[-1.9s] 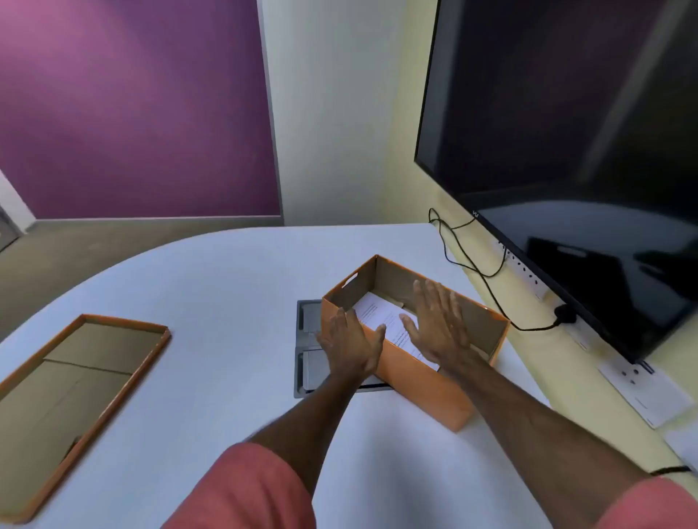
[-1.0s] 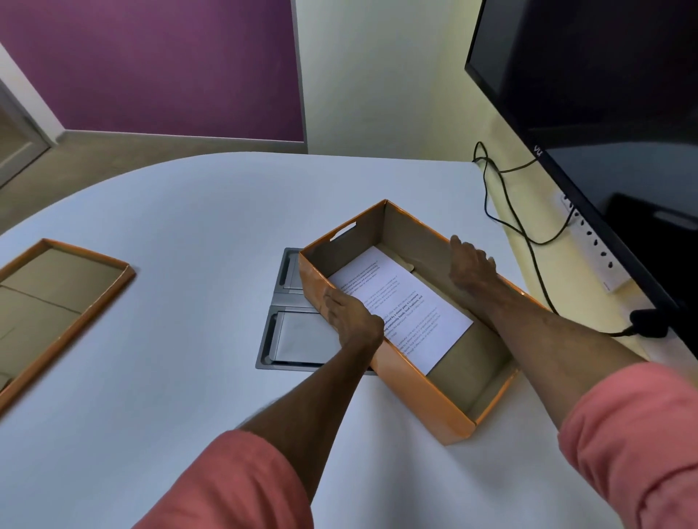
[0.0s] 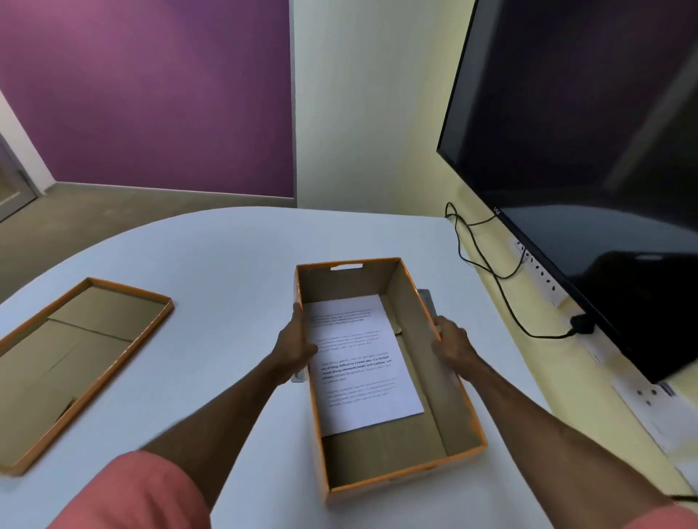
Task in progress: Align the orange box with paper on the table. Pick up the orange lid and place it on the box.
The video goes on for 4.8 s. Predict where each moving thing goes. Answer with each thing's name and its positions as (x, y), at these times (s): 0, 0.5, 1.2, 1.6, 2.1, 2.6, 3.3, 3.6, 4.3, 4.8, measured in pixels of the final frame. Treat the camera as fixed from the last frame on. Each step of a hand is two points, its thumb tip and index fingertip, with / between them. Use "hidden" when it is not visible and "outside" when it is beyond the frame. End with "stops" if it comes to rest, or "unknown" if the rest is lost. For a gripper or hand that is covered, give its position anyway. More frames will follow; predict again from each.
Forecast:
orange cardboard box: (378, 371) (352, 440) (362, 459) (356, 454) (383, 390) stops
orange box lid: (68, 365) (68, 365) (68, 365) (68, 365) (68, 365) (68, 365) (68, 365) (68, 365) (87, 376) (99, 381)
left hand: (336, 347)/(318, 305) (279, 420)/(253, 360) (270, 463)/(279, 426) (280, 444)/(279, 418) (274, 436)/(255, 394) (196, 406)/(183, 366) outside outside outside outside
right hand: (440, 345)/(430, 331) (412, 438)/(410, 416) (424, 484)/(427, 452) (422, 481)/(424, 446) (389, 432)/(405, 409) (264, 395)/(290, 364) (37, 371)/(83, 334) (26, 367)/(70, 337) (90, 377)/(113, 349) (121, 374)/(133, 363)

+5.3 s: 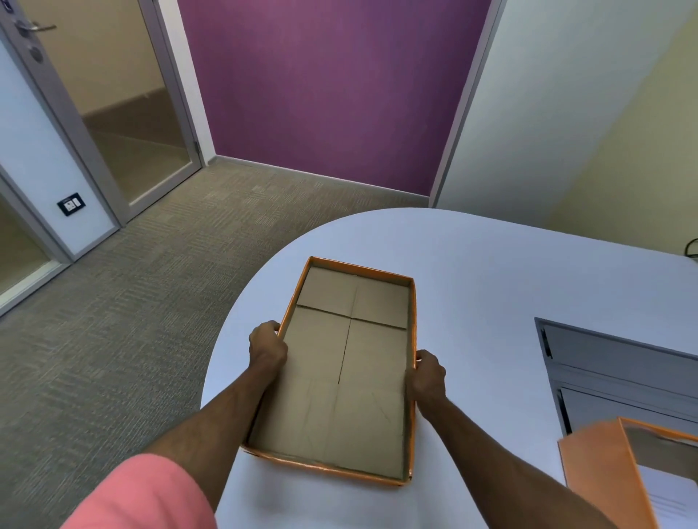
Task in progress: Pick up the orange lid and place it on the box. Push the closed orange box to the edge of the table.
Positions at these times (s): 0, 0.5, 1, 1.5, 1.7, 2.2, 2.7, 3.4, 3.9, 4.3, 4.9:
orange box lid: (344, 365) (445, 352) (683, 408) outside outside outside outside outside outside outside outside
left hand: (272, 346)/(277, 334) (372, 331)/(369, 316) (606, 376)/(593, 351) outside outside outside outside outside outside/(694, 423) outside/(657, 484) outside/(653, 502)
right hand: (418, 374)/(414, 365) (548, 356)/(534, 344) outside outside outside outside outside outside outside outside outside

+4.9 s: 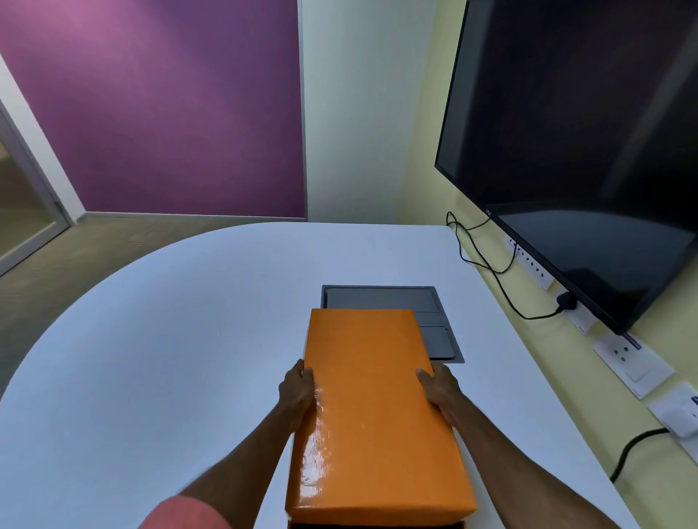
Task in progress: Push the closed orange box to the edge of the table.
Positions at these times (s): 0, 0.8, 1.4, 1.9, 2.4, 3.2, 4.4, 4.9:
orange cardboard box: (376, 526) (376, 526) (376, 526) (376, 526) (376, 526) hidden outside outside
orange box lid: (373, 409) (372, 425) (374, 421) (371, 431) (371, 435) (372, 433) (373, 437) (393, 431)
left hand: (309, 366)/(307, 363) (311, 391)/(297, 384) (317, 424)/(297, 427) (318, 447)/(300, 452) (323, 449)/(286, 435) (347, 382)/(321, 359) (338, 427)/(306, 395) (355, 418)/(321, 383)
right hand: (420, 369)/(425, 370) (423, 394)/(432, 394) (421, 431)/(451, 430) (422, 456)/(448, 454) (415, 456)/(453, 433) (372, 381)/(395, 351) (395, 430)/(429, 396) (419, 426)/(455, 395)

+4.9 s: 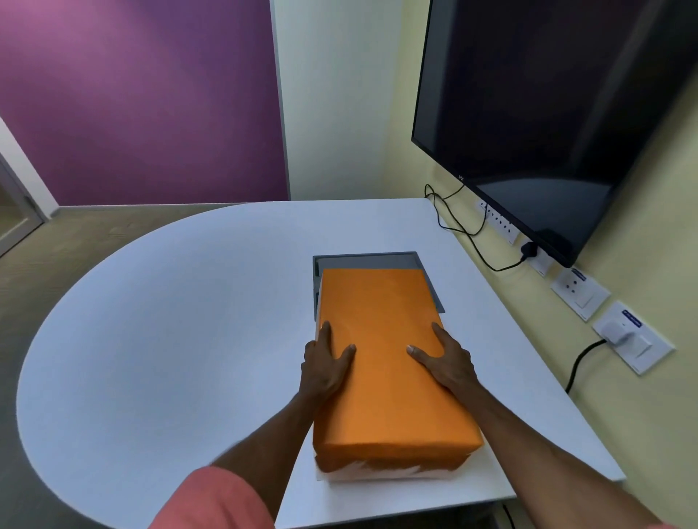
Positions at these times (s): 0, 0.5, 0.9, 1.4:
orange cardboard box: (393, 467) (472, 450) (540, 455) (580, 461)
orange box lid: (387, 358) (447, 349) (497, 358) (525, 364)
left hand: (355, 344)/(324, 323) (426, 337)/(390, 318) (481, 345)/(440, 329) (516, 354)/(472, 337)
right hand: (408, 347)/(437, 324) (476, 338)/(497, 319) (529, 346)/(541, 325) (560, 354)/(567, 332)

